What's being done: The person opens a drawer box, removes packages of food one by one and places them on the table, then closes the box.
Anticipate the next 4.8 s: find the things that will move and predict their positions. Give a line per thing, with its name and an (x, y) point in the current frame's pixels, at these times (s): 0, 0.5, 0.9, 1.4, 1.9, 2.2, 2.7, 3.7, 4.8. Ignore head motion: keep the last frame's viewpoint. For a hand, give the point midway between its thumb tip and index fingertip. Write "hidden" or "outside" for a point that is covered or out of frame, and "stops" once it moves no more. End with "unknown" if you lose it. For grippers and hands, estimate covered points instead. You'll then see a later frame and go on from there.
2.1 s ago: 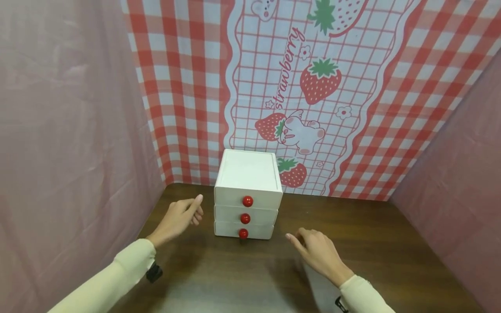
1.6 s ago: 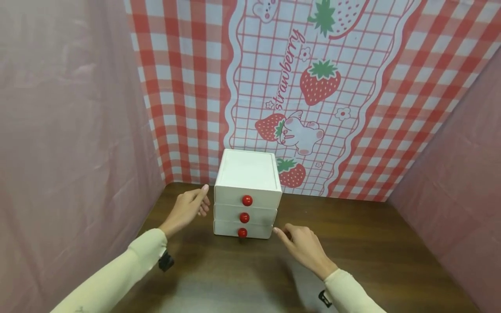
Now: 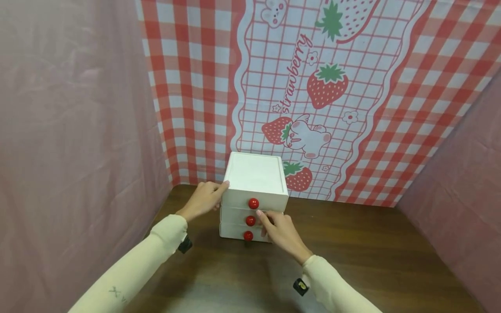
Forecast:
right hand: (262, 218) (262, 212) (260, 209) (256, 207) (254, 206) (254, 205) (254, 206) (255, 209) (255, 214)

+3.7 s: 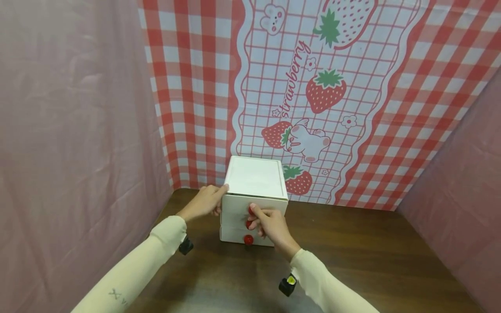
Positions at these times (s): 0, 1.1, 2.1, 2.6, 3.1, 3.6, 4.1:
white top drawer with red knob: (254, 205) (254, 209) (254, 214) (253, 217) (254, 220) (254, 223) (253, 224)
right hand: (255, 212) (255, 217) (254, 222) (255, 225) (254, 229) (254, 232) (254, 234)

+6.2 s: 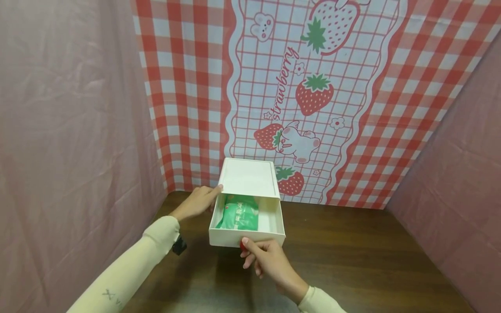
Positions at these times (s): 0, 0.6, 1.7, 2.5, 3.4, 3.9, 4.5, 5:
white top drawer with red knob: (247, 235) (246, 239) (246, 247) stops
right hand: (247, 247) (246, 252) (246, 260) (246, 263) (246, 269) (254, 283) (260, 234) (260, 231)

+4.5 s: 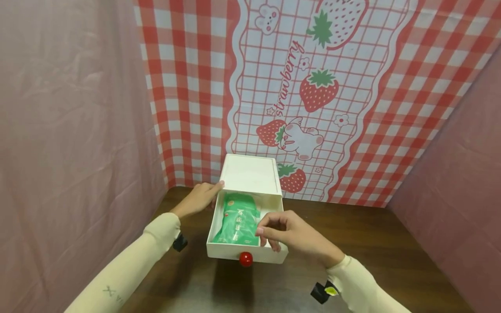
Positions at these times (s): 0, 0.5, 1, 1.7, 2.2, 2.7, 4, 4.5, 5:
green food pouch: (239, 221) (239, 221) (239, 221) (238, 220) (238, 219) (238, 217) (235, 207) (244, 196) (251, 194)
right hand: (263, 233) (262, 229) (260, 239) (258, 241) (256, 236) (254, 231) (257, 205) (263, 188) (272, 178)

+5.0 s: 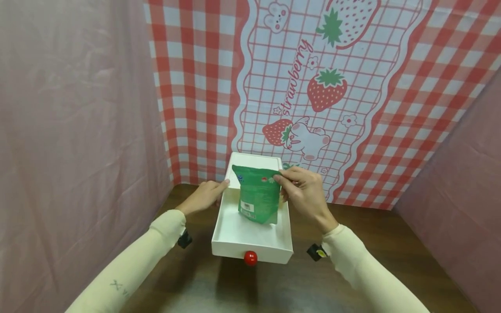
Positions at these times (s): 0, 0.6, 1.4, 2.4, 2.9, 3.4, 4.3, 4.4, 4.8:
green food pouch: (258, 194) (261, 194) (269, 188) (287, 182) (295, 181) (305, 181) (322, 187) (323, 189) (325, 198)
right hand: (279, 178) (279, 174) (289, 166) (308, 158) (315, 156) (327, 156) (345, 163) (345, 165) (343, 175)

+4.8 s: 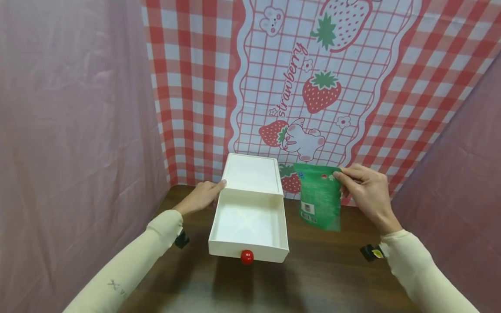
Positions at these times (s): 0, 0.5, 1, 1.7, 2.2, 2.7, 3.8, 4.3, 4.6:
green food pouch: (319, 197) (320, 205) (321, 211) (318, 213) (317, 216) (307, 211) (300, 231) (301, 238) (302, 238)
right hand: (337, 174) (335, 184) (335, 190) (332, 193) (330, 195) (321, 193) (319, 231) (319, 243) (320, 245)

